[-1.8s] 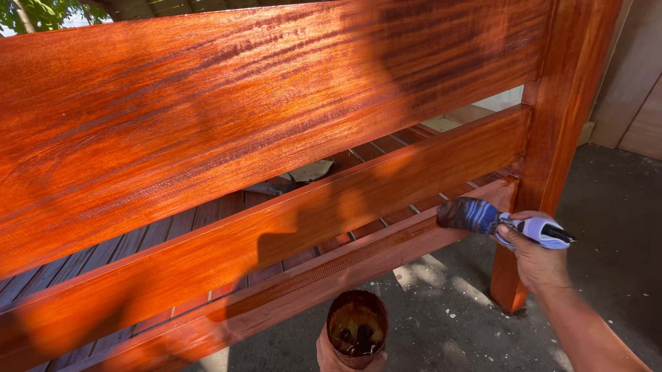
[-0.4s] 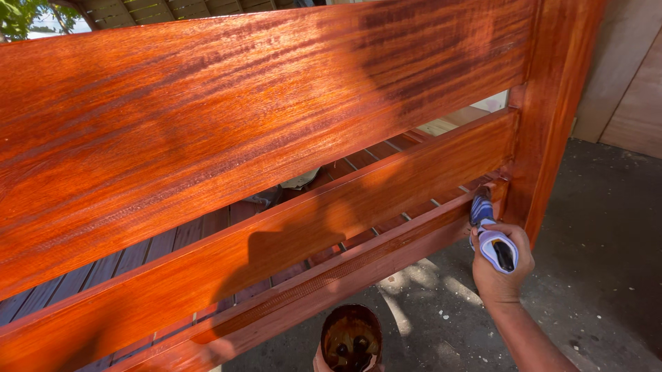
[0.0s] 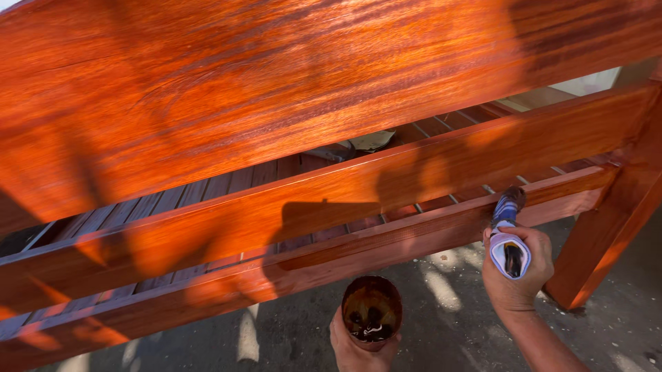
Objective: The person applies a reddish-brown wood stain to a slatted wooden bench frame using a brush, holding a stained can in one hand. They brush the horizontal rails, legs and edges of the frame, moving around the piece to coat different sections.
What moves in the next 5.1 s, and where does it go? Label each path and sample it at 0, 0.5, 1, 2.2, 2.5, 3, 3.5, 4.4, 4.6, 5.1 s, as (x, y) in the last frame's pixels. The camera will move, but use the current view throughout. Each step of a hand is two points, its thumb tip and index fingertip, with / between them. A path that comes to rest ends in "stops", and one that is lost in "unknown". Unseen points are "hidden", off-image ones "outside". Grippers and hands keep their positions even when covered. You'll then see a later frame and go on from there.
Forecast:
paintbrush wrapped in blue and white cloth: (507, 232) (321, 284) (161, 353) (611, 219) (648, 207) (622, 212) (473, 247) (231, 340) (312, 309) (371, 316)
stained open can of wood stain: (371, 313) (329, 352) (314, 357) (444, 314) (459, 311) (448, 314) (401, 327) (328, 343) (325, 357) (338, 351)
left hand: (398, 341)/(346, 298) (352, 371)/(300, 339) outside/(272, 355) (464, 337)/(415, 290) (475, 333)/(425, 286) (470, 338)/(421, 289) (426, 354)/(376, 308) outside/(285, 354) outside/(295, 345) (358, 370)/(305, 329)
right hand: (486, 232)/(506, 236) (303, 291)/(314, 290) outside/(148, 364) (595, 228)/(612, 218) (622, 213)/(641, 210) (600, 207)/(620, 209) (455, 249)/(472, 247) (223, 358)/(222, 347) (306, 320)/(306, 309) (370, 327)/(365, 314)

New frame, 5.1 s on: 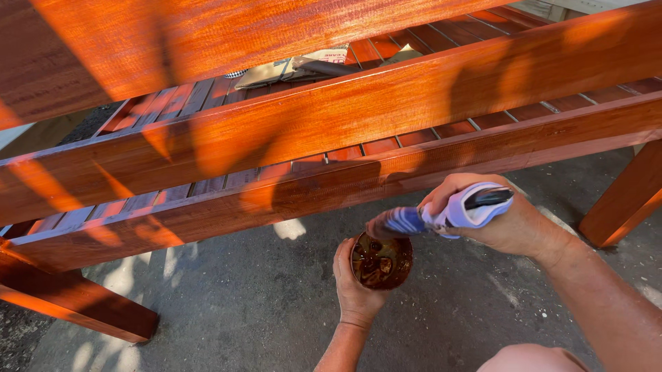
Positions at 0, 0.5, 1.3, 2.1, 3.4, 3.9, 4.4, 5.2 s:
paintbrush wrapped in blue and white cloth: (440, 216) (396, 279) (418, 224) (626, 166) (439, 215) (611, 176) (657, 163) outside
stained open can of wood stain: (381, 259) (378, 260) (372, 254) (383, 249) (382, 263) (454, 239) (483, 233) (480, 232)
left hand: (397, 276)/(351, 238) (407, 281)/(356, 238) (396, 284)/(356, 241) (407, 275)/(363, 236) (400, 287)/(365, 246) (472, 265)/(436, 220) (503, 261)/(461, 215) (504, 258)/(454, 215)
right hand: (437, 226)/(434, 214) (393, 291)/(390, 283) (414, 239)/(411, 226) (611, 163)/(630, 172) (431, 230)/(435, 216) (602, 187)/(617, 174) (638, 165)/(659, 163) outside

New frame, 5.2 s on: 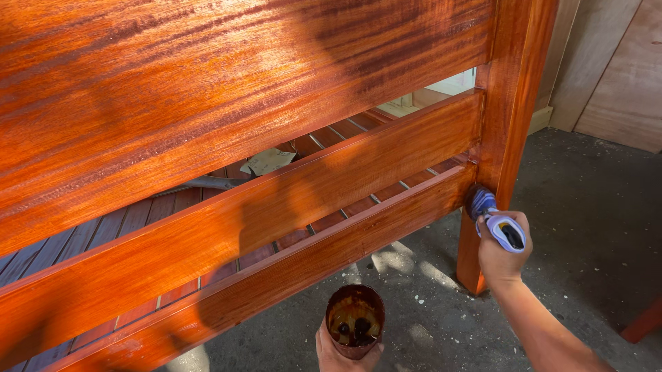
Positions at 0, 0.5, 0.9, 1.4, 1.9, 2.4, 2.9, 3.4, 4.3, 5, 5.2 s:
paintbrush wrapped in blue and white cloth: (494, 219) (382, 265) (265, 334) outside (266, 344) (243, 350) outside outside outside outside outside
stained open can of wood stain: (355, 320) (293, 354) outside outside outside outside outside outside outside outside outside
left hand: (380, 346)/(330, 306) outside/(272, 340) outside outside outside outside outside outside outside outside outside
right hand: (479, 215)/(494, 215) (369, 265)/(384, 266) (249, 335)/(258, 334) outside (261, 363)/(257, 345) (237, 361)/(234, 350) outside outside outside outside outside

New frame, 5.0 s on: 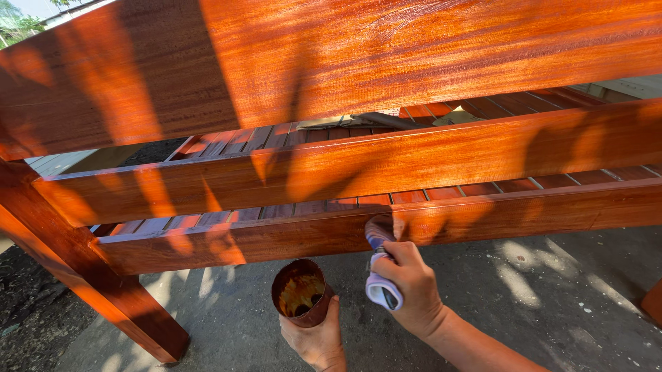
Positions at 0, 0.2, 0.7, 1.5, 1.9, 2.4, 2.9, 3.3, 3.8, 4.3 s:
paintbrush wrapped in blue and white cloth: (381, 260) (350, 269) (379, 262) (398, 267) (415, 263) (533, 228) (433, 239) (262, 270) (218, 265) (462, 244)
stained open can of wood stain: (301, 292) (297, 294) (305, 290) (309, 292) (318, 290) (313, 292) (262, 295) (200, 321) (189, 332) (306, 281)
left hand: (337, 296)/(284, 301) (334, 296)/(281, 301) (343, 297)/(290, 298) (347, 297)/(295, 295) (355, 301)/(303, 292) (349, 304)/(301, 289) (300, 301)/(237, 312) (247, 319)/(184, 335) (235, 326)/(170, 344) (334, 296)/(273, 283)
right hand: (369, 278)/(375, 266) (341, 295)/(344, 282) (371, 281)/(375, 270) (394, 285)/(396, 276) (403, 274)/(408, 266) (522, 233)/(534, 226) (414, 245)/(430, 241) (250, 283)/(255, 273) (213, 280)/(212, 268) (454, 256)/(464, 244)

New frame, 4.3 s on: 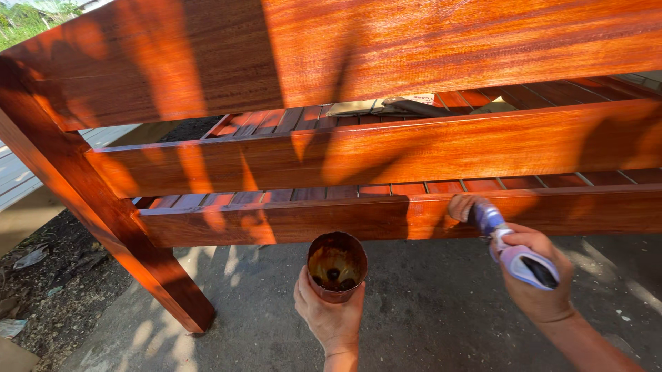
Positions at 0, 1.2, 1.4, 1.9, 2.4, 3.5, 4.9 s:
paintbrush wrapped in blue and white cloth: (503, 239) (284, 265) (244, 270) (323, 254) (495, 263) (518, 254) (542, 218)
stained open can of wood stain: (336, 267) (240, 301) (223, 311) (268, 285) (383, 268) (352, 268) (387, 268)
left hand: (363, 283)/(303, 266) (276, 304)/(216, 322) (258, 308)/(200, 334) (302, 294)/(243, 298) (413, 293)/(354, 270) (388, 285)/(331, 274) (411, 289)/(357, 263)
right hand: (493, 250)/(506, 239) (274, 279)/(276, 268) (236, 282)/(240, 275) (318, 264)/(319, 253) (488, 277)/(491, 261) (497, 251)/(510, 251) (529, 223)/(543, 217)

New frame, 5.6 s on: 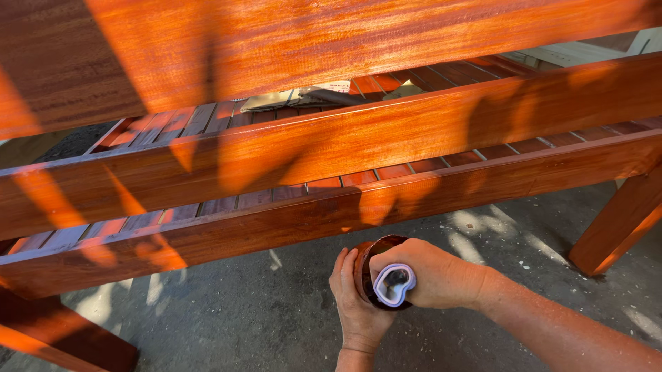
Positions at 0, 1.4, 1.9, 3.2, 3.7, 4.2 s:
paintbrush wrapped in blue and white cloth: (393, 284) (615, 195) (612, 201) (409, 214) (416, 208) (591, 161)
stained open can of wood stain: (376, 265) (489, 240) (488, 242) (419, 287) (406, 274) (464, 253)
left hand: (409, 292)/(352, 250) (514, 270)/(457, 232) (515, 272)/(456, 235) (439, 312)/(387, 268) (431, 298)/(378, 253) (480, 283)/(436, 236)
right hand: (389, 299)/(386, 291) (606, 209)/(616, 195) (594, 228)/(602, 208) (406, 238)/(408, 225) (408, 224)/(417, 215) (581, 178)/(589, 163)

